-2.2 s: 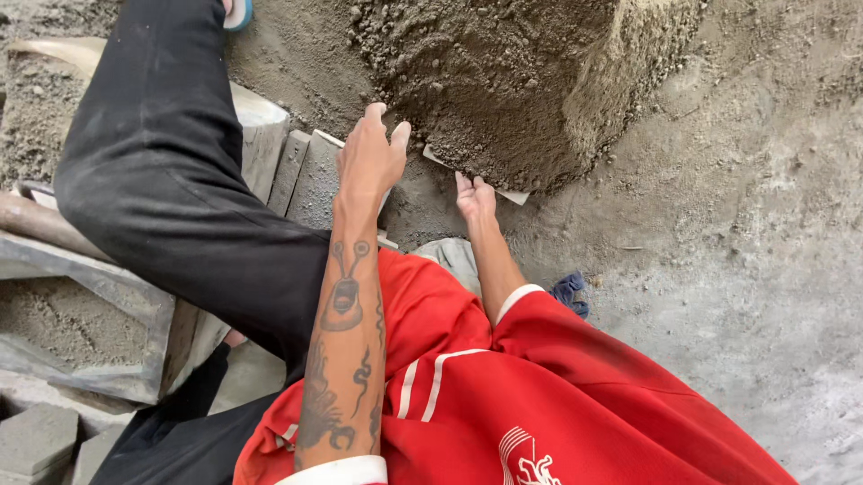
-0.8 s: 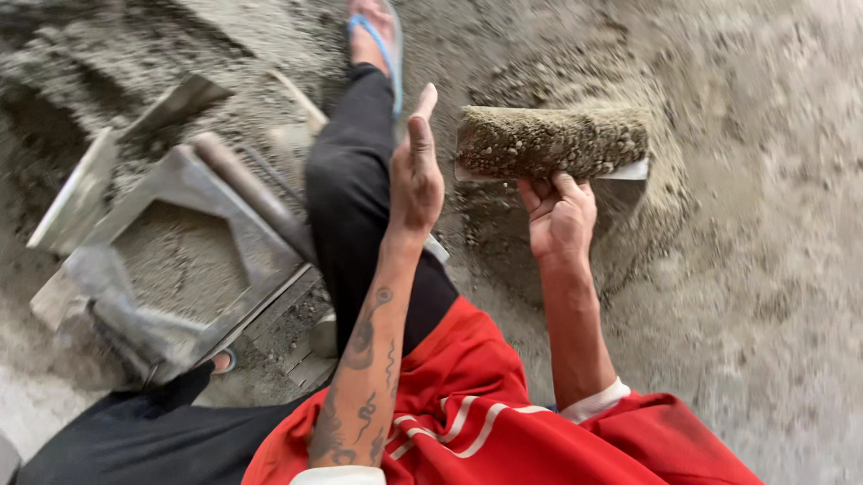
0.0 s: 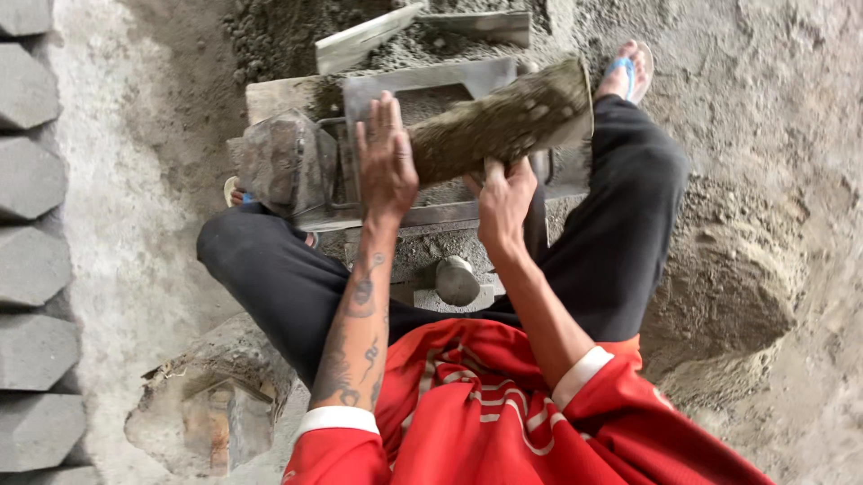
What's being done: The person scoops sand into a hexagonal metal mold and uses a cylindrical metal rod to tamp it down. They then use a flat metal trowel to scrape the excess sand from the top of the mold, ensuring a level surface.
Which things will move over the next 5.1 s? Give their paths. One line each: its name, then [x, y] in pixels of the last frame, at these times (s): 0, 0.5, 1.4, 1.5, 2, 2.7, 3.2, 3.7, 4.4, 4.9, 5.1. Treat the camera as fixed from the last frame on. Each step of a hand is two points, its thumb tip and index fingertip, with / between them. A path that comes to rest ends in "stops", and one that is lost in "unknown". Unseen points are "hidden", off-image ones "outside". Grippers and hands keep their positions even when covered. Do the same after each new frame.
flat rectangular metal trowel: [502, 131] [487, 96] [523, 131] [521, 128] [525, 121] [531, 120] [553, 124] [560, 130] [552, 131] stops
scoop of damp sand: [488, 125] [437, 149] [446, 149] [444, 148] [452, 146] [457, 146] [452, 146] [461, 149] [461, 149] [459, 138] [455, 131]
left hand: [400, 136]/[392, 99] [408, 137]/[401, 102] [437, 142]/[431, 139] [443, 135]/[433, 136] [450, 127]/[442, 117] [448, 112]/[446, 115] [449, 141]/[435, 131] [479, 150]/[458, 116] [479, 141]/[471, 124] [461, 169]/[461, 159] [465, 161]/[461, 157]
right hand: [492, 157]/[490, 144] [500, 134]/[505, 126] [516, 136]/[522, 140] [514, 133]/[519, 138] [524, 127]/[526, 119] [531, 126]/[530, 115] [553, 129]/[549, 116] [565, 134]/[560, 125] [555, 136]/[550, 129] stops

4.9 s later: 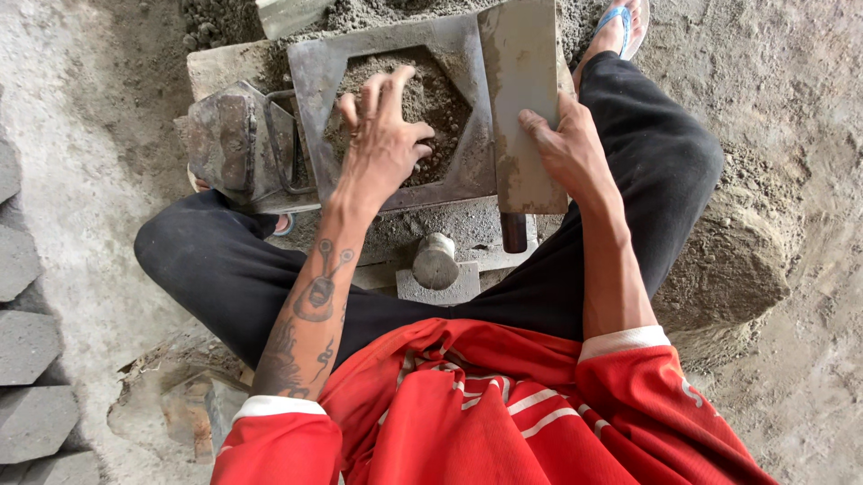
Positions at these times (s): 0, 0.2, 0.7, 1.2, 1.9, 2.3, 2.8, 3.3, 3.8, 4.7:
scoop of damp sand: [421, 115] [415, 106] [397, 102] [397, 98] [398, 97] [396, 96] [395, 96] [391, 94] [416, 127] [396, 110]
left hand: [426, 149]/[425, 138] [430, 140]/[425, 136] [450, 135]/[438, 130] [445, 115]/[437, 125] [448, 138]/[450, 128] [445, 136]/[437, 112] [439, 112]/[435, 108] [460, 111]/[446, 91] [426, 96]/[435, 74] [418, 135]/[427, 112]

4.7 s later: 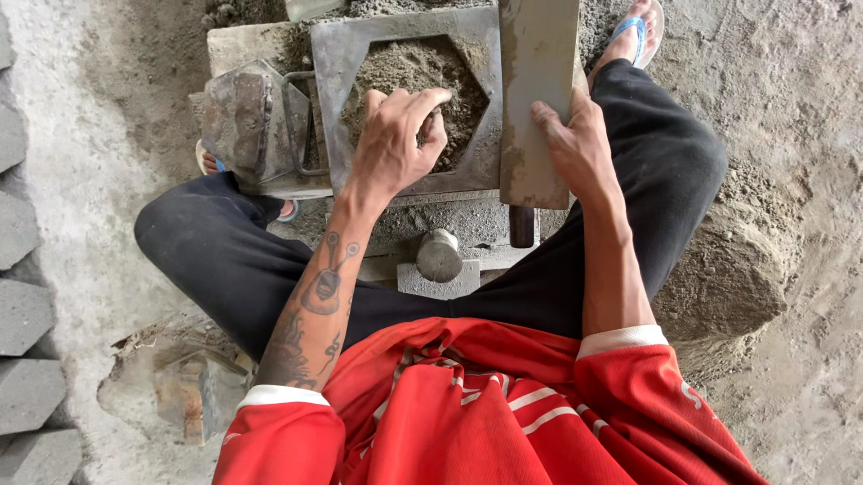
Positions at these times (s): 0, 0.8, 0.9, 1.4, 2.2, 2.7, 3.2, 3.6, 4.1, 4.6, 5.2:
flat rectangular metal trowel: [538, 98] [552, 88] [532, 102] [403, 113] [545, 90] [526, 99] stops
scoop of damp sand: [417, 89] [423, 108] [423, 108] [436, 83] [419, 109] stops
left hand: [435, 117]/[446, 95] [412, 60]/[413, 74] [330, 41]/[347, 36] [317, 53]/[321, 51] [398, 154]/[390, 136] [392, 131]/[384, 129] [403, 142]/[413, 137] [412, 181]/[413, 160] [407, 152]/[401, 155] [428, 137]/[392, 150] [434, 187]/[427, 163]
right hand: [538, 102]/[538, 80] [554, 95]/[552, 92] [534, 111]/[536, 118] [402, 116]/[435, 125] [547, 84]/[544, 106] [526, 89]/[522, 98] stops

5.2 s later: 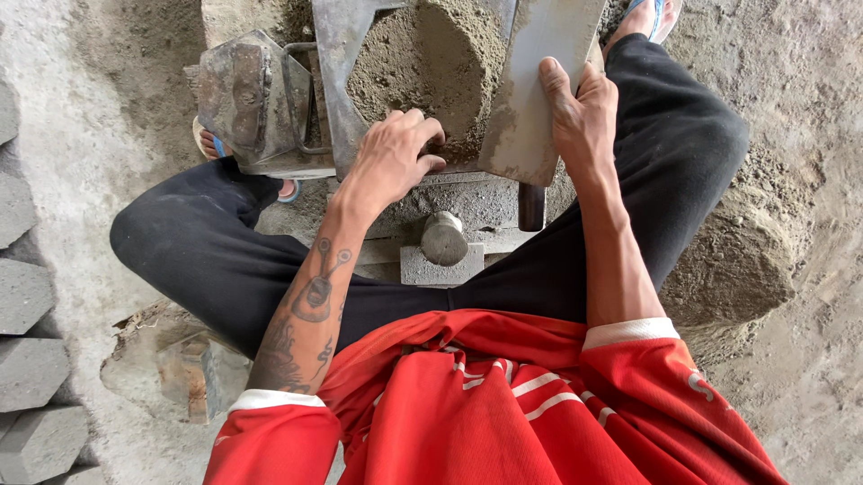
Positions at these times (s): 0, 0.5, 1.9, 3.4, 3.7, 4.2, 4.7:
flat rectangular metal trowel: [542, 77] [541, 76] [542, 76] [544, 74] [542, 78] [492, 83] [429, 66]
scoop of damp sand: [426, 77] [426, 76] [425, 78] [426, 75] [429, 77] [426, 83] [395, 103]
left hand: [442, 167]/[436, 141] [443, 166]/[434, 139] [442, 163]/[437, 143] [435, 137]/[433, 137] [434, 104]/[434, 112] [376, 53]/[361, 54] [292, 40]/[288, 48]
right hand: [547, 62]/[539, 69] [546, 61]/[538, 65] [546, 60]/[539, 69] [550, 60]/[540, 65] [545, 63]/[541, 77] [475, 83]/[495, 115] [451, 73]/[437, 63]

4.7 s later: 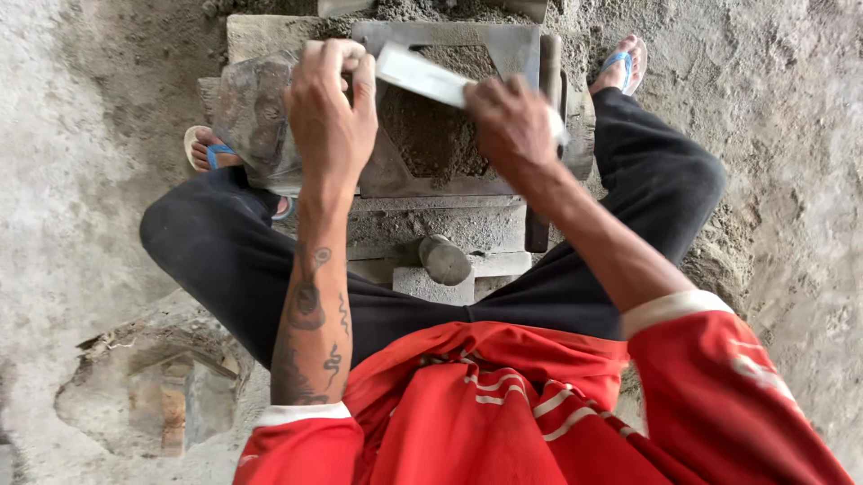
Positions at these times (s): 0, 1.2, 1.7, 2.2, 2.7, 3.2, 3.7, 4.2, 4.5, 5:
flat rectangular metal trowel: [465, 93] [549, 87] [551, 85] [554, 86] [567, 87] [471, 104] [529, 110] [467, 98] [423, 96] [512, 89]
scoop of damp sand: [431, 124] [469, 106] [471, 106] [476, 108] [471, 107] [430, 126] [455, 105] [441, 132] [467, 72] [442, 114]
left hand: [366, 58]/[358, 65] [435, 85]/[438, 86] [450, 81]/[453, 67] [464, 84]/[459, 85] [409, 43]/[404, 74] [387, 59]/[382, 46] [413, 81]/[401, 73] [366, 53]/[355, 51] [356, 33]/[353, 26] [408, 118]/[404, 89]
right hand: [486, 101]/[472, 92] [561, 91]/[560, 116] [563, 89]/[558, 112] [565, 88]/[563, 113] [580, 88]/[580, 96] [488, 99]/[502, 119] [528, 115]/[534, 140] [489, 117]/[470, 93] [451, 114]/[435, 133] [530, 86]/[550, 122]

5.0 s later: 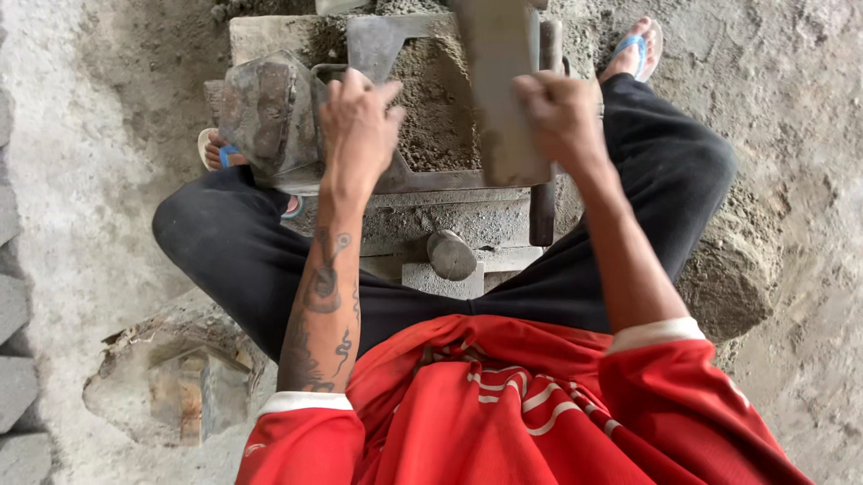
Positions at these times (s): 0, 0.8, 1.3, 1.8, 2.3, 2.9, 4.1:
flat rectangular metal trowel: [503, 81] [551, 73] [554, 73] [546, 76] [542, 81] [531, 84] [537, 81]
scoop of damp sand: [434, 108] [462, 98] [469, 96] [457, 95] [456, 97] [441, 99] [449, 98]
left hand: [400, 112]/[395, 83] [449, 108]/[441, 87] [464, 92]/[454, 70] [436, 114]/[426, 100] [438, 95]/[429, 86] [417, 161]/[415, 149] [435, 110]/[425, 105]
right hand: [521, 78]/[542, 114] [566, 72]/[576, 108] [571, 69]/[590, 107] [560, 73]/[580, 107] [558, 71]/[574, 106] [543, 74]/[562, 108] [552, 73]/[575, 106]

